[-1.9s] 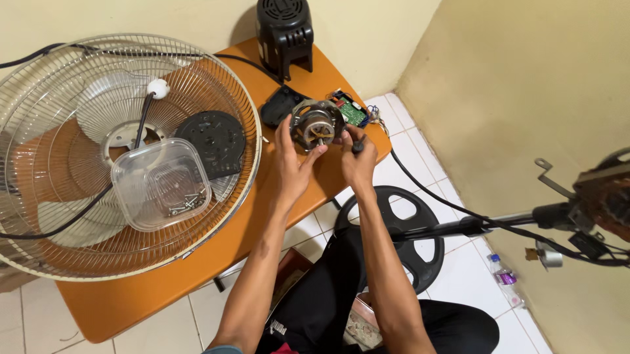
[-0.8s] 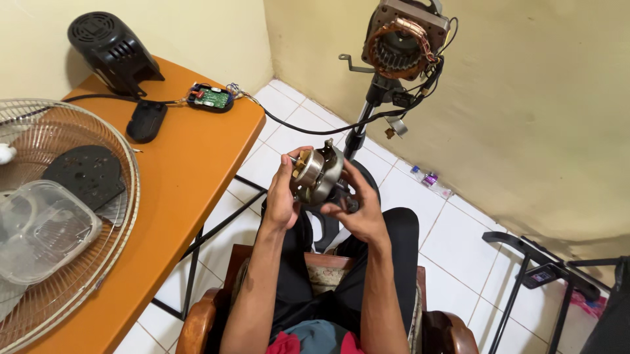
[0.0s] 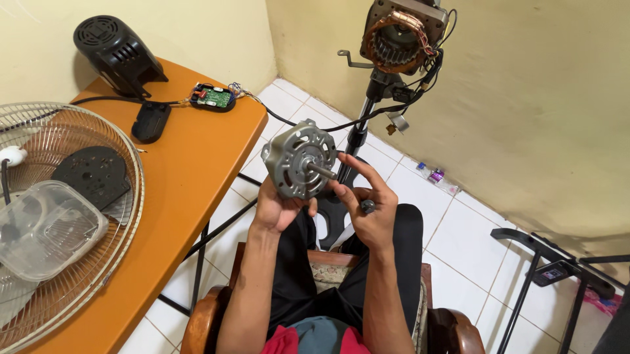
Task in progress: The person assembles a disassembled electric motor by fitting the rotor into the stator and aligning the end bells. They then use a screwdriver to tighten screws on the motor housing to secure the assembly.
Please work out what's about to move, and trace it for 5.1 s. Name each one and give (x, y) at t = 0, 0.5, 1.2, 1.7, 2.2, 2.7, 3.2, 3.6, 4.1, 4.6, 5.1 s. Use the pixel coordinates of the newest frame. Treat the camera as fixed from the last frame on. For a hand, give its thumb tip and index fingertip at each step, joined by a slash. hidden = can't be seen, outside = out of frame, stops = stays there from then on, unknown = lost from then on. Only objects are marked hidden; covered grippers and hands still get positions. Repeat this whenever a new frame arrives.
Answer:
metal rotor with silver end bell: (300, 160) (304, 160) (338, 166) (350, 169) (368, 167) (364, 170) (367, 162) (396, 186) (438, 191) (427, 188) (392, 189)
black-handled screwdriver: (367, 206) (367, 209) (372, 202) (375, 198) (399, 198) (398, 203) (408, 202) (424, 212) (460, 220) (453, 217) (437, 206)
left hand: (279, 164)/(309, 163) (283, 159)/(315, 159) (341, 176)/(336, 142) (353, 193)/(340, 140) (357, 204)/(347, 144) (357, 210)/(343, 144) (361, 180)/(358, 139) (372, 187)/(399, 165) (424, 184)/(435, 161) (427, 213)/(436, 158) (382, 198)/(398, 173)
right hand: (335, 186)/(347, 157) (337, 189)/(346, 163) (352, 185)/(357, 174) (369, 189)/(360, 175) (376, 183)/(368, 199) (377, 185)/(364, 192) (391, 183)/(370, 183) (403, 205)/(409, 174) (445, 214)/(439, 199) (435, 207)/(439, 185) (390, 194)/(423, 161)

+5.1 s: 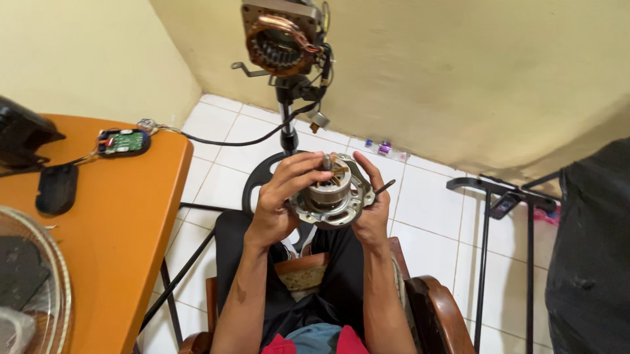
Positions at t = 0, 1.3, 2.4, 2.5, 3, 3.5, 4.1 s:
metal rotor with silver end bell: (331, 189) (326, 124) (306, 82) (306, 84) (290, 82) (286, 81) (284, 71)
black-handled screwdriver: (379, 192) (371, 142) (353, 97) (352, 96) (324, 77) (311, 71) (310, 64)
fan motor stator with copper windings: (282, 39) (286, 41) (289, 37) (290, 37) (289, 37) (289, 32) (283, 26)
left hand: (323, 201)/(327, 174) (274, 47)/(258, 2) (264, 65)/(257, 24) (262, 63)/(257, 25) (262, 63)/(259, 27) (262, 62)/(258, 27) (281, 89)/(257, 25)
right hand: (331, 194)/(355, 151) (343, 131)/(350, 111) (330, 92)/(337, 71) (329, 91)/(337, 68) (307, 80)/(313, 49) (303, 80)/(297, 43) (296, 67)/(295, 40)

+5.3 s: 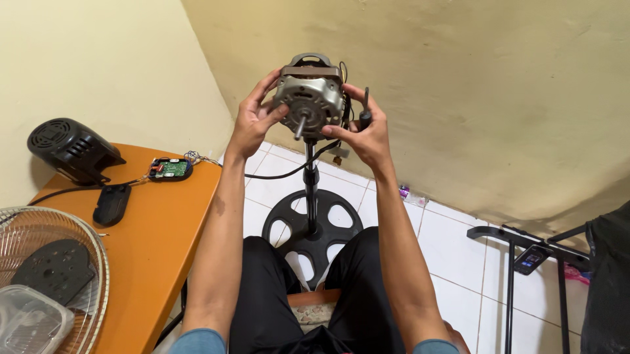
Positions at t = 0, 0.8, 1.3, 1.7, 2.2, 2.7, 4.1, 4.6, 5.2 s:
metal rotor with silver end bell: (308, 104) (287, 100) (290, 100) (297, 101) (316, 110) (314, 109) stops
black-handled screwdriver: (365, 113) (364, 119) (359, 116) (353, 119) (375, 98) (366, 116) (365, 122) (365, 117) (365, 116)
left hand: (287, 109)/(279, 71) (268, 87)/(281, 74) (266, 89)/(274, 73) (274, 95)/(276, 83) (300, 128)/(287, 70) (300, 125)/(280, 76) (293, 117)/(283, 93) (300, 120)/(284, 95) (295, 118)/(290, 95)
right hand: (325, 130)/(343, 88) (325, 125)/(340, 91) (320, 122)/(336, 90) (309, 124)/(341, 89) (345, 123)/(345, 80) (332, 114)/(343, 83) (332, 116)/(343, 104) (340, 108)/(344, 100) (335, 113)/(343, 112)

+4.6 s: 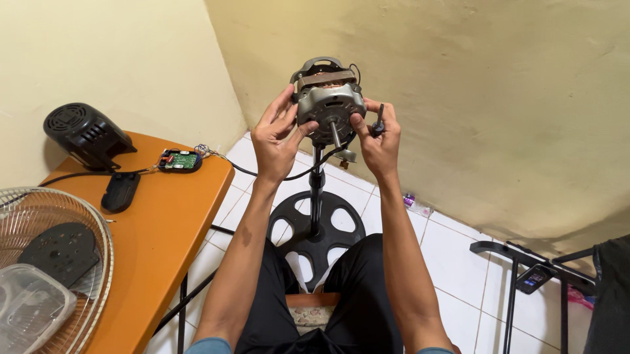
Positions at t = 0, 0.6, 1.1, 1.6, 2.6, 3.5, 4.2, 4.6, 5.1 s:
metal rotor with silver end bell: (331, 111) (326, 112) (324, 107) (326, 108) (330, 109) (337, 110) (348, 118) (367, 125) (358, 135)
black-handled screwdriver: (378, 125) (379, 124) (374, 119) (374, 121) (381, 118) (359, 123) (376, 135) (410, 137) (399, 143)
fan motor stator with copper windings: (326, 77) (327, 77) (325, 74) (326, 74) (325, 76) (328, 78) (323, 86) (324, 91) (324, 91)
left hand: (314, 123)/(300, 96) (309, 121)/(305, 97) (306, 114)/(297, 105) (290, 102)/(291, 71) (300, 110)/(300, 75) (309, 109)/(304, 79) (305, 104)/(298, 76) stops
right hand: (354, 114)/(358, 106) (349, 118)/(356, 118) (343, 118)/(357, 119) (346, 114)/(350, 115) (355, 108)/(381, 105) (338, 121)/(333, 136) (352, 130)/(344, 145) (383, 137)/(373, 149) (380, 146)/(371, 157)

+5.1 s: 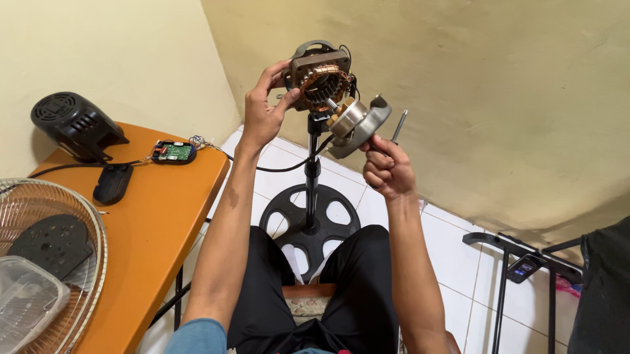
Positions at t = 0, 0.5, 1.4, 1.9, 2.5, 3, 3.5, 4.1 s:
metal rotor with silver end bell: (355, 125) (345, 114) (330, 98) (329, 97) (329, 100) (333, 95) stops
black-handled screwdriver: (397, 133) (388, 126) (343, 111) (362, 107) (341, 118) (367, 105) (353, 109) (354, 114)
fan motor stator with copper windings: (321, 79) (319, 74) (319, 66) (319, 65) (322, 67) (317, 66) (315, 78) (316, 78)
left hand: (302, 90)/(291, 61) (301, 92)/(290, 63) (302, 99)/(295, 68) (303, 100)/(295, 68) (303, 101)/(297, 69) (304, 100)/(297, 70) (311, 107)/(296, 61) (319, 110)/(297, 69)
right hand: (378, 136)/(369, 147) (360, 128)/(352, 144) (332, 111)/(340, 132) (337, 104)/(331, 123) (330, 114)/(339, 135) (341, 103)/(336, 120) (346, 108)/(351, 118) (352, 103)/(355, 107)

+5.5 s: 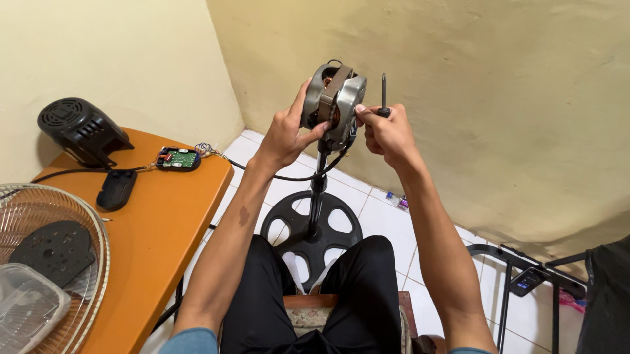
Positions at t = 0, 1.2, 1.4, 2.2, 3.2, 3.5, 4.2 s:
metal rotor with silver end bell: (346, 109) (344, 108) (342, 108) (337, 107) (320, 106) stops
black-handled screwdriver: (384, 103) (366, 123) (364, 122) (349, 133) (368, 109) stops
fan motor stator with copper windings: (328, 92) (326, 92) (324, 91) (321, 87) (319, 75) stops
left hand: (328, 126)/(309, 76) (324, 123)/(309, 78) (323, 122)/(309, 77) (333, 131)/(310, 80) (312, 119)/(299, 77) stops
right hand: (360, 106)/(361, 126) (328, 145)/(356, 76) (326, 146)/(354, 76) (313, 138)/(361, 72) (334, 117)/(341, 85) (336, 114)/(345, 83) (334, 117)/(346, 82)

